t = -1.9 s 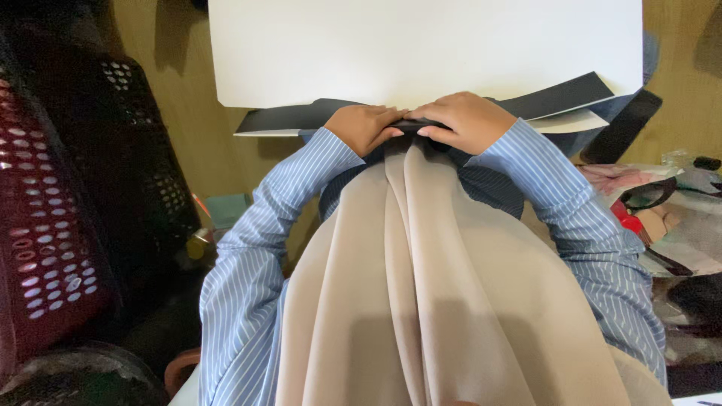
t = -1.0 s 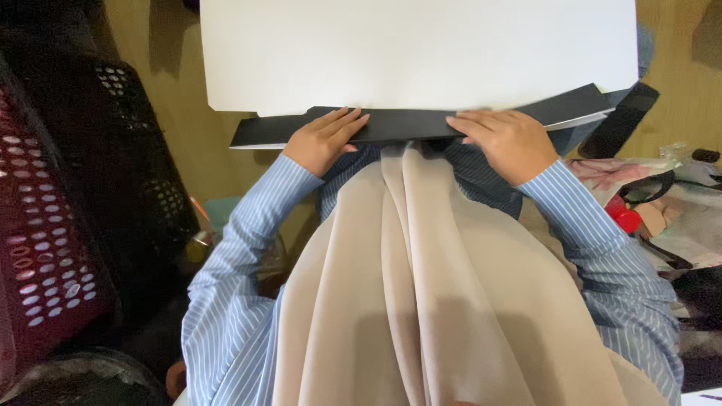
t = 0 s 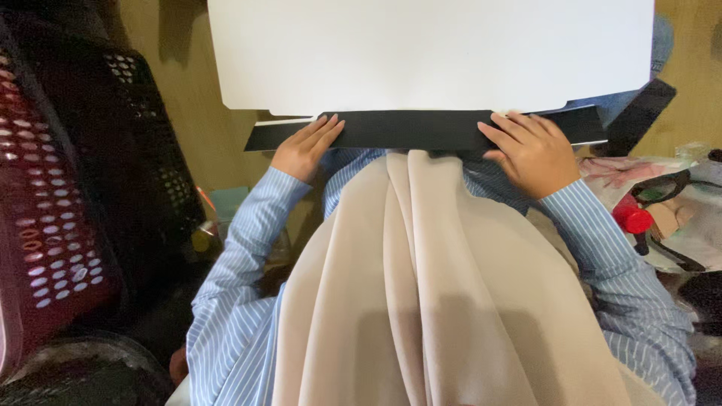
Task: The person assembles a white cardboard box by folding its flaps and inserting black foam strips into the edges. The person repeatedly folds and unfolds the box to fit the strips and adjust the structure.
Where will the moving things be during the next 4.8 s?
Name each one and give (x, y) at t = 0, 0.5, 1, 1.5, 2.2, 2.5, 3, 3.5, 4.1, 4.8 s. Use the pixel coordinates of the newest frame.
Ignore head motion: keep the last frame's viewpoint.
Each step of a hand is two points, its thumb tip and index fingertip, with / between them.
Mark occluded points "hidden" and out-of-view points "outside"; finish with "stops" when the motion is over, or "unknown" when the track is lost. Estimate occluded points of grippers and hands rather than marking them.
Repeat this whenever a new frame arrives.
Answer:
left hand: (321, 150)/(339, 121) (389, 130)/(396, 100) (392, 128)/(398, 106) (391, 132)/(398, 110) (394, 134)/(399, 112) (399, 136)/(406, 100) (377, 148)/(378, 99) (374, 143)/(376, 111) (349, 129)/(357, 113) (340, 155)/(329, 113)
right hand: (483, 154)/(480, 122) (416, 113)/(419, 106) (420, 146)/(423, 110) (460, 132)/(452, 102) (491, 127)/(483, 111) (435, 121)/(425, 106) (437, 122)/(425, 112) (438, 124)/(427, 112) (395, 127)/(391, 124) (419, 132)/(420, 94)

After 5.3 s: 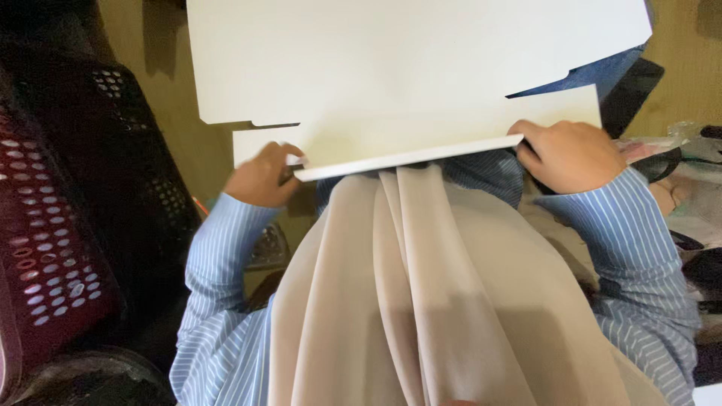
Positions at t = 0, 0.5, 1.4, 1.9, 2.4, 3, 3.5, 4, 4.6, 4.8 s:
white and black cardboard box blank: (417, 62) (407, 28) (408, 20) (429, 28) (445, 30) (468, 21) (488, 6) (470, 21) (433, 22) (406, 24)
left hand: (292, 179)/(297, 159) (272, 133)/(267, 68) (254, 84)/(270, 78) (229, 128)/(192, 99) (290, 82)/(266, 68) (308, 84)/(288, 73) (310, 115)/(301, 114) (307, 125)/(304, 119) (281, 108)/(275, 97) (286, 123)/(291, 119)
right hand: (518, 150)/(516, 133) (554, 84)/(521, 66) (587, 44)/(601, 58) (676, 97)/(693, 97) (699, 95)/(683, 111) outside (664, 67)/outside (647, 39)/(715, 14) (574, 69)/(584, 82) (547, 125)/(550, 117)

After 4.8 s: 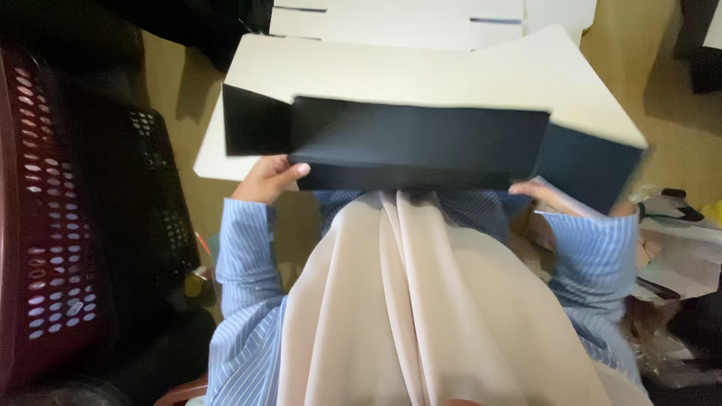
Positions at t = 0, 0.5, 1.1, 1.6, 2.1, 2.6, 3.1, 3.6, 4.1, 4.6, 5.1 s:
white and black cardboard box blank: (417, 96) (407, 74) (387, 56) (551, 14) (498, 58) (449, 73) (407, 84) (409, 70) (411, 79) (411, 86) (412, 97)
left hand: (305, 168)/(309, 165) (322, 178)/(324, 176) (328, 178)/(330, 171) (281, 129)/(278, 123) (276, 138)/(274, 133) (387, 183)/(397, 149) (314, 150)/(314, 132) (366, 174)/(389, 81) (368, 184)/(391, 103) (371, 184)/(389, 118) (373, 185)/(383, 144)
right hand: (538, 188)/(540, 181) (504, 40)/(510, 32) outside (604, 17)/(609, 17) (595, 96)/(578, 99) (445, 161)/(420, 152) (503, 129)/(518, 96) (457, 82)/(456, 66) (423, 182)/(402, 108) (417, 183)/(396, 122) (418, 186)/(399, 148)

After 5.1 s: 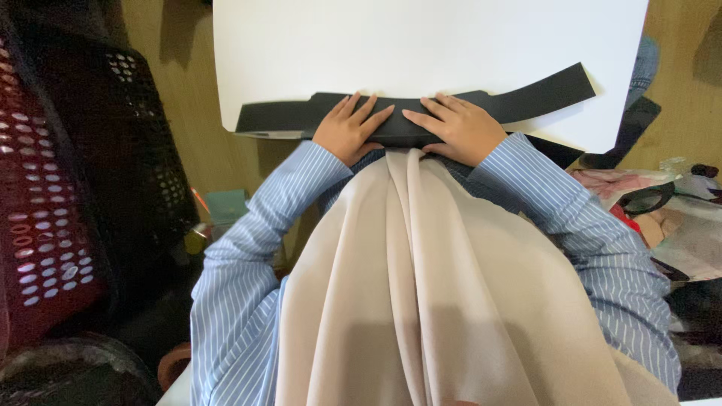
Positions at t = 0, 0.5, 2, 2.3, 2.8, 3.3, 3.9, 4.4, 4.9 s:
white and black cardboard box blank: (426, 51) (429, 64) (432, 33) (432, 31) (430, 36) (430, 40) (431, 22) stops
left hand: (379, 150)/(392, 105) (328, 150)/(352, 126) (393, 161)/(393, 109) (394, 164)/(400, 118) (391, 174)/(395, 137) (393, 162)/(399, 138) (390, 156)/(395, 142) (392, 154)/(396, 139) (394, 147)/(396, 133)
right hand: (427, 152)/(409, 110) (472, 163)/(450, 143) (420, 160)/(411, 121) (419, 166)/(407, 123) (417, 176)/(405, 143) (418, 163)/(410, 143) (442, 155)/(439, 142) (493, 158)/(482, 139) (515, 153)/(519, 140)

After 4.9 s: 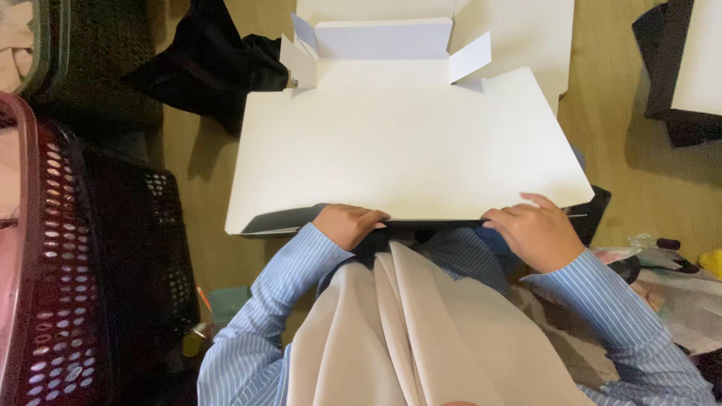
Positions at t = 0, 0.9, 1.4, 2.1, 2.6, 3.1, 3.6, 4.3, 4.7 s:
white and black cardboard box blank: (400, 135) (423, 134) (425, 133) (408, 119) (403, 119) (408, 122) (406, 122) (400, 123) (399, 121)
left hand: (384, 229)/(385, 218) (386, 238)/(392, 220) (370, 238)/(372, 228) (333, 235)/(345, 203) (380, 240)/(384, 202) (377, 239)/(386, 210) (375, 235)/(385, 214) (372, 233)/(380, 210) (372, 230)/(381, 210)
right hand: (487, 229)/(489, 219) (439, 224)/(430, 219) (402, 234)/(405, 226) (426, 218)/(422, 202) (400, 206)/(407, 205) (403, 244)/(410, 206) (437, 228)/(426, 204) (461, 219)/(444, 204) (455, 227)/(440, 203)

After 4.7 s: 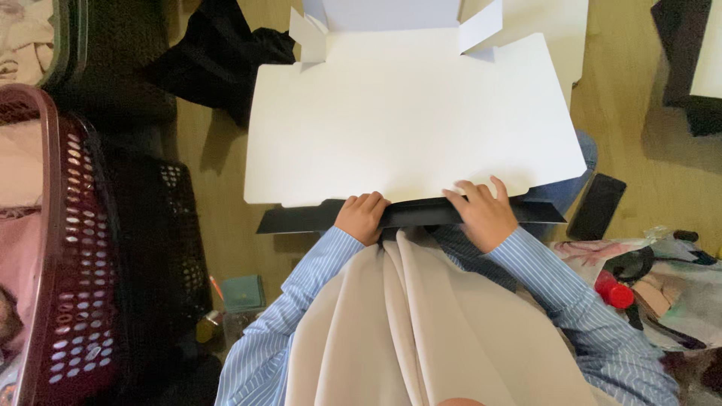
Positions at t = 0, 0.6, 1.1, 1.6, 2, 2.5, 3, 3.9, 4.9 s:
white and black cardboard box blank: (406, 111) (431, 111) (438, 109) (441, 104) (448, 105) (437, 107) (423, 115) (418, 89) (437, 103)
left hand: (379, 221)/(388, 201) (381, 228)/(388, 193) (385, 221)/(399, 199) (374, 217)/(382, 202) (375, 223)/(382, 213) (352, 220)/(359, 203) (326, 233)/(315, 224) (325, 163)/(329, 130) (319, 129)/(288, 107)
right hand: (463, 219)/(447, 194) (458, 204)/(446, 197) (446, 221)/(433, 195) (425, 209)/(417, 203) (407, 217)/(399, 213) (417, 226)/(419, 195) (509, 229)/(516, 215) (517, 132)/(522, 128) (620, 151)/(625, 154)

